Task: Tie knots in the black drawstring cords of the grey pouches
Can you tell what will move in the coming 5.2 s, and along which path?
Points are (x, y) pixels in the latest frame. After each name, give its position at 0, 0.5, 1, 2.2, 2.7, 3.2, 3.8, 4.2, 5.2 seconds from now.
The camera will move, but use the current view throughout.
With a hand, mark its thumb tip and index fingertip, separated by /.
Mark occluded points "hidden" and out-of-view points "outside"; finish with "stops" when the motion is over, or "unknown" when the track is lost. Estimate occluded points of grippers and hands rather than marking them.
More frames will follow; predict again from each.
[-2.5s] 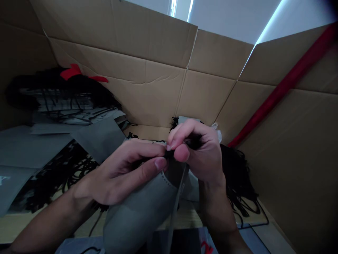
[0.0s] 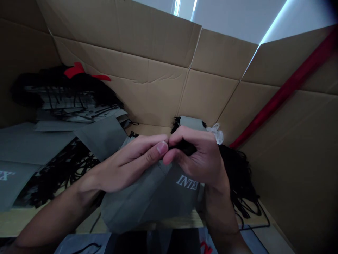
grey INTEX drawstring pouch: (132, 198) (149, 186) (149, 197) (139, 215) (135, 209) (112, 213) (114, 209) (111, 210) (119, 199)
grey INTEX drawstring pouch: (177, 189) (178, 193) (175, 207) (197, 197) (172, 216) (172, 194) (164, 194) (164, 194) (173, 168)
left hand: (173, 146)/(162, 167) (169, 144)/(161, 158) (171, 149)/(170, 166) (169, 139)/(157, 162) (165, 155)/(166, 168) (149, 152)/(172, 158) (162, 142)/(156, 153) (164, 144)/(157, 154) (169, 141)/(159, 148)
right hand: (153, 163)/(170, 157) (153, 154)/(176, 163) (161, 144)/(174, 169) (229, 127)/(181, 127) (156, 176)/(161, 141) (178, 149)/(183, 142) (171, 154)/(176, 144) (169, 151)/(174, 144) (180, 145)/(178, 153)

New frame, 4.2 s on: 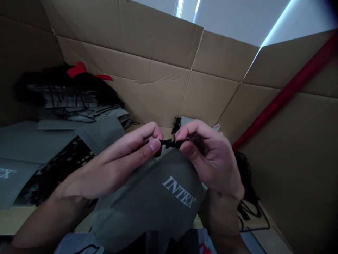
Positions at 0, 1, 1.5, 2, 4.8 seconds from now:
grey INTEX drawstring pouch: (114, 208) (122, 198) (134, 200) (139, 198) (168, 124)
grey INTEX drawstring pouch: (166, 194) (175, 168) (176, 182) (171, 187) hidden
left hand: (167, 144)/(159, 154) (172, 141)/(161, 148) (176, 156)/(167, 163) (176, 160)/(159, 179) (142, 122)/(121, 142)
right hand: (171, 152)/(176, 144) (182, 146)/(180, 153) (163, 158)/(164, 153) (153, 174)/(167, 160) unknown

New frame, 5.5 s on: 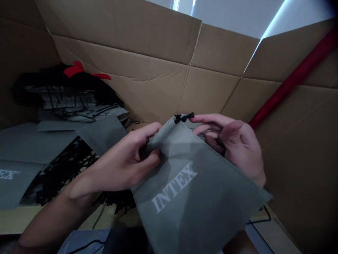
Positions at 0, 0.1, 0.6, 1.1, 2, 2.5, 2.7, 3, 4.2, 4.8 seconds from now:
grey INTEX drawstring pouch: (190, 190) (187, 196) (161, 210) (165, 208) (161, 208) (151, 205) (145, 197) (144, 198) (137, 201) (143, 187)
grey INTEX drawstring pouch: hidden hidden (199, 182) (198, 178) (197, 180) (195, 185) (191, 187) (194, 195) (188, 171) (185, 177)
left hand: (165, 151)/(172, 148) (166, 157)/(173, 154) (174, 150)/(179, 147) (173, 146)/(177, 150) (171, 142)/(172, 150) (168, 141)/(170, 153) (166, 145)/(163, 158) unknown
right hand: (209, 126)/(188, 120) (191, 135)/(185, 122) (165, 152)/(178, 147) (171, 145)/(177, 137) (166, 150)/(176, 135) (189, 170)/(189, 135) (187, 173)/(182, 130) (180, 169)/(173, 131) (177, 147)/(185, 140) (168, 152)/(172, 143)

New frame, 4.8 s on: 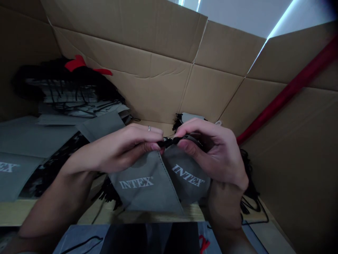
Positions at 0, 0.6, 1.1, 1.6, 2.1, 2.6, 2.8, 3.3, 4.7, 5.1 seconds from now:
grey INTEX drawstring pouch: (144, 185) (148, 184) (149, 184) (151, 189) (147, 186) (153, 216) (171, 180) (146, 99) (163, 113) (176, 110)
grey INTEX drawstring pouch: (187, 176) (190, 178) (190, 178) (190, 176) (189, 158) (187, 187) (200, 137) (187, 186) (197, 174) (221, 167)
left hand: (162, 145)/(156, 159) (166, 143)/(153, 158) (168, 143)/(154, 157) (166, 147)/(161, 160) (168, 145)/(163, 157) (169, 152)/(155, 168) (159, 119)/(154, 133) (94, 73)/(109, 76) (133, 83)/(132, 97) (164, 130)/(146, 137)
right hand: (170, 150)/(174, 142) (168, 148)/(176, 145) (167, 148)/(177, 147) (162, 162)/(167, 141) (160, 152)/(167, 145) (165, 159)/(170, 151) (183, 144)/(177, 129) (162, 151)/(165, 145) (187, 126)/(192, 134) (205, 111)/(210, 111)

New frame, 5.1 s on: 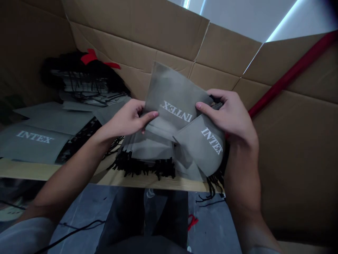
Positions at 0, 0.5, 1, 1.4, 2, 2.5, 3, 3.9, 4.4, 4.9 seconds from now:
grey INTEX drawstring pouch: (174, 102) (150, 118) (147, 155) (149, 147) (149, 143) stops
grey INTEX drawstring pouch: (203, 145) (191, 170) (181, 206) (187, 161) (181, 148) (203, 176) (192, 173) (213, 188) (207, 181) (206, 170)
grey INTEX drawstring pouch: (187, 166) (187, 166) (187, 166) (187, 166) (187, 166) (187, 166) (187, 166) (187, 166) (187, 166) (182, 156)
left hand: (165, 116)/(152, 121) (158, 128)/(153, 147) (161, 164)/(157, 171) (146, 151)/(138, 157) (146, 145)/(137, 143) (142, 162)/(139, 135) (141, 155)/(140, 138) (96, 126)/(96, 129) unknown
right hand: (195, 105)/(200, 105) (184, 126)/(188, 132) (184, 154)/(192, 161) (170, 131)/(174, 133) (166, 130)/(169, 128) (178, 160)/(175, 143) (171, 157)/(170, 146) (192, 166)/(191, 161) (191, 157)/(194, 150) (187, 148)/(190, 145)

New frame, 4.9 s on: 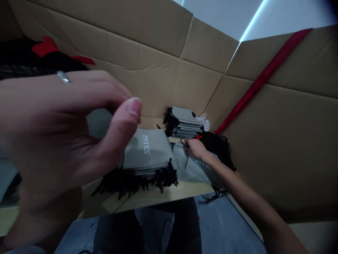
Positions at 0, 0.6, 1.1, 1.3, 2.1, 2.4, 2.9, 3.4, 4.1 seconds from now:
grey INTEX drawstring pouch: (206, 168) (195, 156) (203, 157) (200, 158) (196, 157) (190, 158) (190, 159) (189, 163) (187, 154)
grey INTEX drawstring pouch: (182, 159) (174, 122) (169, 155) (168, 160) (179, 161) (175, 152) (172, 159) (177, 156) (181, 141)
left hand: (132, 90)/(129, 116) (172, 118)/(167, 122) (173, 126)/(168, 138) (174, 134)/(165, 146) (184, 144)/(184, 144) (183, 141)/(182, 145) (182, 134)/(182, 141) (183, 136)/(178, 138) (174, 130)/(181, 133)
right hand: (184, 149)/(186, 145) (193, 121)/(188, 119) (189, 129)/(189, 123) (181, 130)/(177, 116) (172, 134)/(182, 136) (167, 136)/(181, 136) (170, 133)/(181, 132) (174, 128)/(186, 131) (182, 128)/(183, 128)

